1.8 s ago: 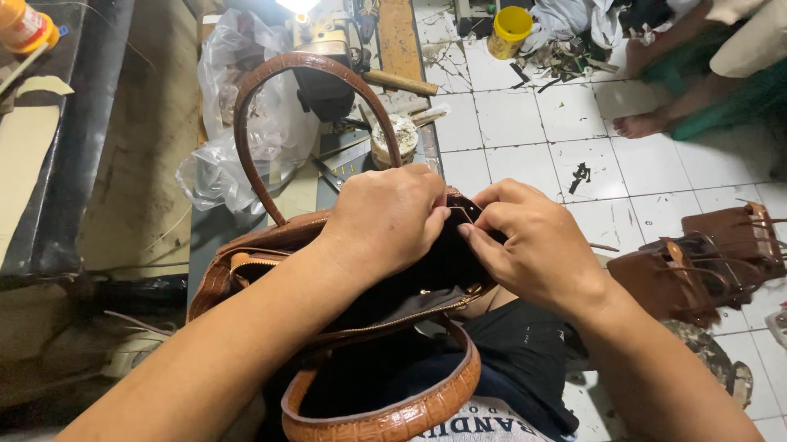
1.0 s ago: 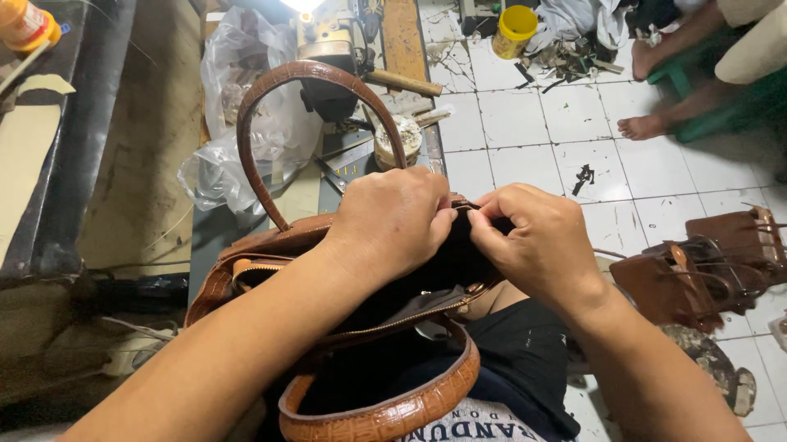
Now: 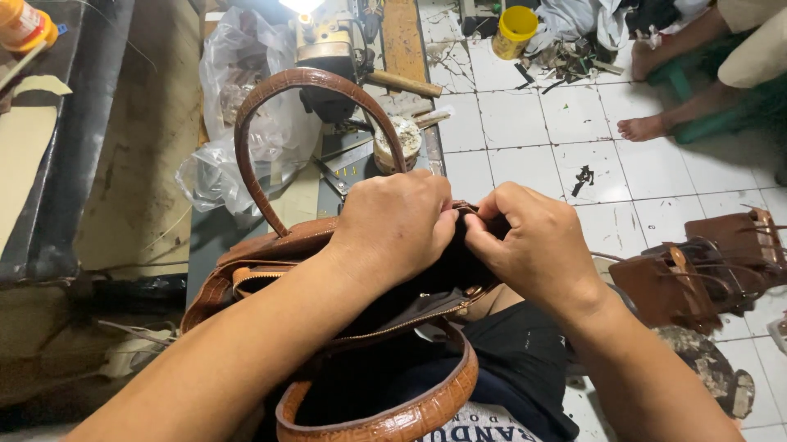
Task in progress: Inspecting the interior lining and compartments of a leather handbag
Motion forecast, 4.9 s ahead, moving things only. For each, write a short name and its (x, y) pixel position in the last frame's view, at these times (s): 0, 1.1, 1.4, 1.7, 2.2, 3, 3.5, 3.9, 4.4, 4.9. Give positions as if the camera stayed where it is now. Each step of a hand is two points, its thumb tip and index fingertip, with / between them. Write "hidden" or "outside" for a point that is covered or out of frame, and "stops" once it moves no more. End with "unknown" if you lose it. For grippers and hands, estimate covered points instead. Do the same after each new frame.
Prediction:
left hand: (447, 210)/(433, 214) (448, 212)/(433, 217) (444, 210)/(432, 214) (447, 210)/(432, 213) (447, 212)/(430, 214) (430, 234)/(421, 232) (426, 221)/(411, 225) (425, 216)/(413, 221) (425, 221)/(408, 220) (428, 222)/(410, 218)
right hand: (473, 214)/(485, 220) (457, 208)/(453, 207) (471, 224)/(463, 188) (489, 218)/(479, 194) (457, 213)/(455, 203) (461, 208)/(459, 208) (464, 208)/(460, 205) (491, 200)/(475, 188) (530, 175)/(506, 178) (452, 217)/(442, 196)

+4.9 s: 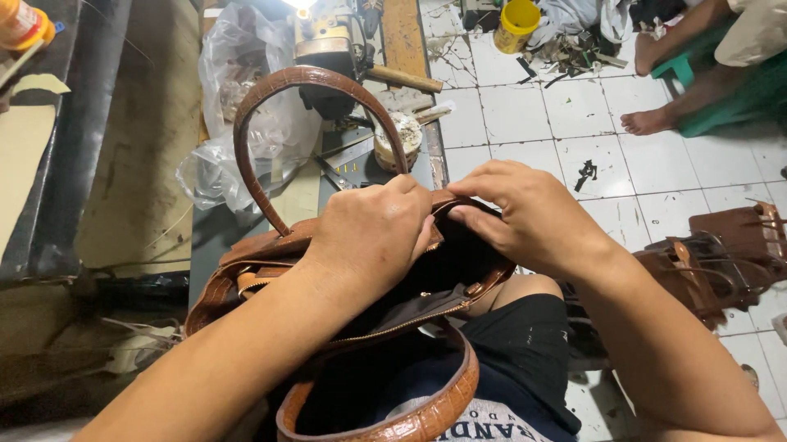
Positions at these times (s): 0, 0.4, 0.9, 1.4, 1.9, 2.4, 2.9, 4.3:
brown crocodile-pattern leather handbag: (378, 308) (378, 308) (379, 308) (379, 304) (383, 303) (372, 309) (393, 299) (384, 294)
left hand: (430, 219)/(412, 215) (428, 215)/(414, 223) (428, 217)/(416, 221) (428, 222)/(417, 219) (429, 224)/(413, 224) (417, 234)/(403, 231) (407, 235)/(390, 243) (402, 228)/(389, 232)
right hand: (454, 214)/(444, 193) (459, 209)/(448, 204) (465, 205)/(456, 184) (595, 271)/(592, 249) (583, 217)/(578, 199) (454, 209)/(441, 196) (455, 210)/(448, 202) (456, 209)/(451, 208)

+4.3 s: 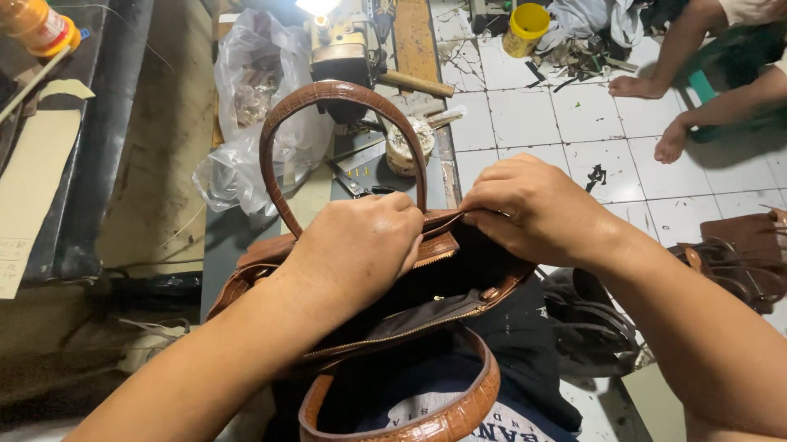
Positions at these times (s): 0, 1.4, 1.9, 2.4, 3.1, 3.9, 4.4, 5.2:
brown crocodile-pattern leather handbag: (396, 298) (363, 295) (369, 295) (370, 296) (375, 295) (376, 297) (355, 294) (378, 294)
left hand: (415, 233)/(401, 237) (237, 281)/(241, 270) (237, 284)/(244, 270) (235, 278)/(243, 267) (237, 279)/(241, 263) (238, 274)/(242, 258) (252, 277)/(259, 261) (367, 263)/(345, 271)
right hand: (468, 215)/(463, 213) (473, 224)/(469, 213) (470, 224)/(470, 215) (513, 264)/(498, 185) (574, 213)/(557, 199) (566, 229)/(548, 214) (448, 278)/(423, 252) (480, 231)/(455, 201)

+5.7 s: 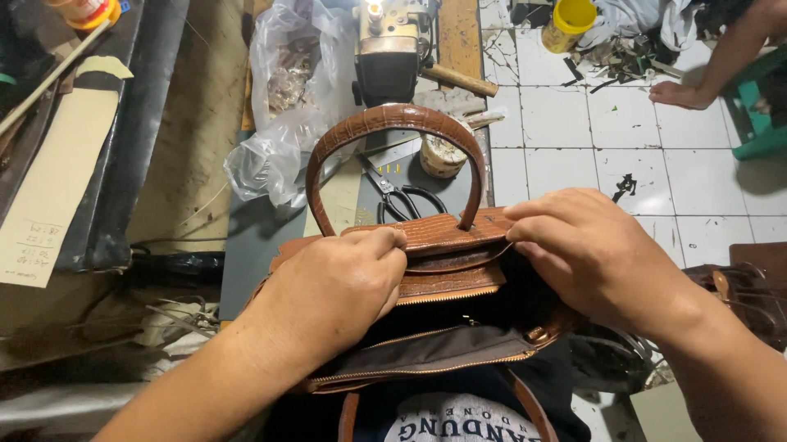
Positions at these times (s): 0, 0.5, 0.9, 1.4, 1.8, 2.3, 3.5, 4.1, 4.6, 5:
left hand: (399, 276)/(385, 279) (402, 271)/(389, 267) (411, 264)/(392, 267) (411, 264)/(392, 267) (413, 263)/(390, 264) (414, 265)/(392, 266) (413, 275)/(387, 262) (406, 254)/(394, 254) stops
right hand: (521, 245)/(515, 239) (475, 255)/(491, 252) (507, 265)/(499, 219) (506, 254)/(513, 245) (503, 249)/(514, 247) (449, 271)/(447, 250) (436, 253)/(447, 257) (441, 248)/(449, 258) (444, 242)/(454, 259) (446, 245)/(457, 259)

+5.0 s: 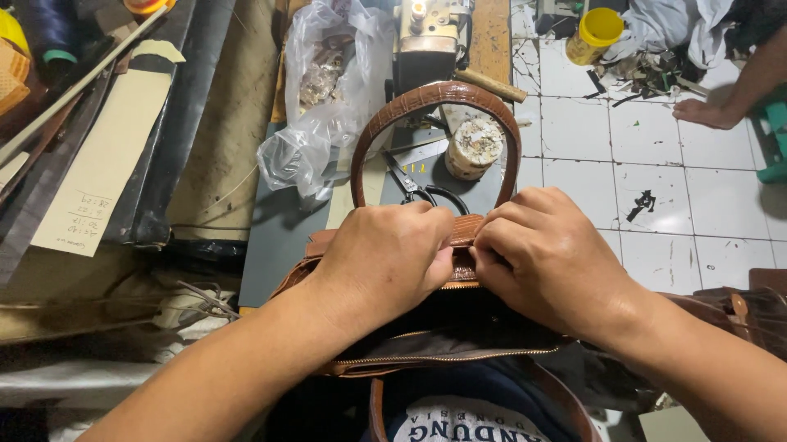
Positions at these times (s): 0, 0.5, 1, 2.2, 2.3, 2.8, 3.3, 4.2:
brown crocodile-pattern leather handbag: (443, 303) (449, 299) (454, 305) (441, 304) (441, 304) (440, 303) (441, 307) (466, 314)
left hand: (442, 246)/(427, 246) (437, 250)/(436, 243) (443, 258)/(452, 247) (331, 301)/(340, 234) (322, 300)/(325, 225) (300, 292)/(296, 224) (307, 287)/(304, 243) (443, 264)/(451, 239)
right hand: (480, 240)/(491, 255) (598, 217)/(578, 197) (553, 245)/(542, 224) (535, 266)/(526, 232) (533, 262)/(523, 230) (552, 254)/(553, 211) (615, 255)/(605, 226) (678, 247)/(648, 228)

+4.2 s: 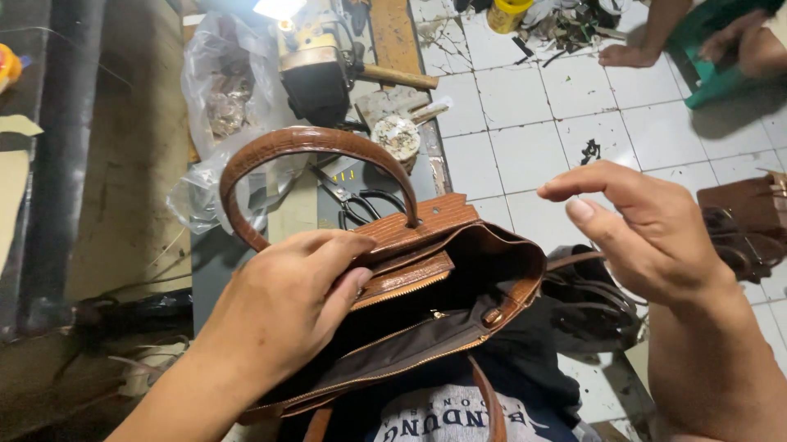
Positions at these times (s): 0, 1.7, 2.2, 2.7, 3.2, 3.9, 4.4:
brown crocodile-pattern leather handbag: (393, 319) (372, 317) (349, 321) (396, 298) (342, 330) (374, 320) (406, 329)
left hand: (360, 276)/(366, 248) (233, 430)/(220, 408) (213, 419)/(198, 396) (160, 382)/(176, 356) (172, 336)/(166, 313) (339, 317)/(347, 299) (445, 265)/(429, 254)
right hand: (573, 207)/(547, 194) (562, 291)/(526, 241) (501, 310)/(482, 264) (501, 296)/(484, 258) (491, 294)/(485, 274) (509, 256)/(513, 243) (478, 248)/(494, 238)

